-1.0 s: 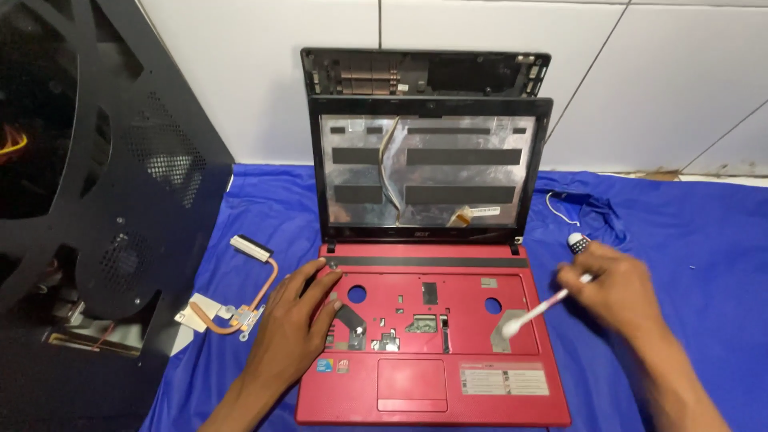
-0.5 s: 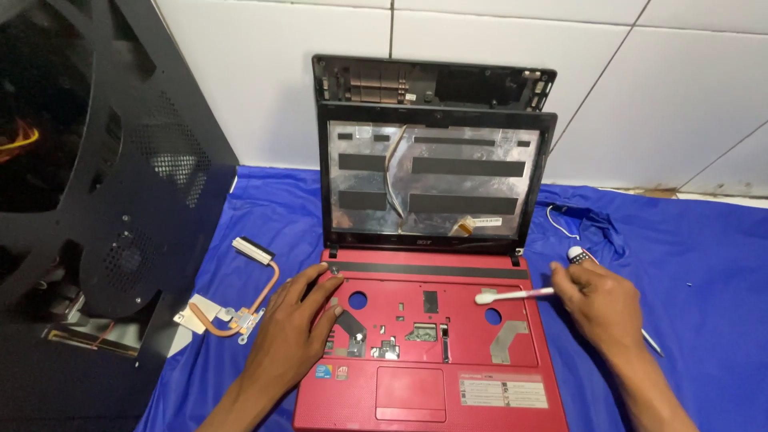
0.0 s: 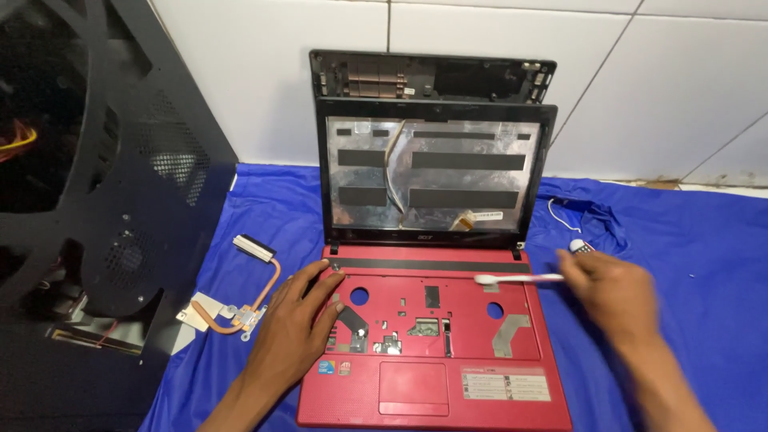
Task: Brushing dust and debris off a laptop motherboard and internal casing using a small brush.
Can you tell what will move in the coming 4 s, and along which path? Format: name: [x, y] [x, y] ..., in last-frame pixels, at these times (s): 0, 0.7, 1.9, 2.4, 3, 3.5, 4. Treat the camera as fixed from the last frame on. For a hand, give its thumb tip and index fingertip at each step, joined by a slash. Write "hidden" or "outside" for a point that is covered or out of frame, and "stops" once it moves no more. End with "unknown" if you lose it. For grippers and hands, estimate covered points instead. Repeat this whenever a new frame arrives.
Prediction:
white and pink toothbrush: [520, 278] [539, 338] [417, 304] [433, 288] [388, 305] [351, 321] [431, 293]
left hand: [337, 302]/[341, 273] [337, 303]/[341, 275] [336, 302]/[340, 273] [337, 303]/[340, 275] [316, 300]/[327, 268] [307, 309]/[316, 268] [308, 307]/[318, 267]
right hand: [561, 257]/[576, 280] [565, 300]/[583, 318] [460, 300]/[471, 303] [465, 289]/[481, 297] [423, 326]/[412, 306] [394, 322]/[373, 312] [458, 312]/[446, 304]

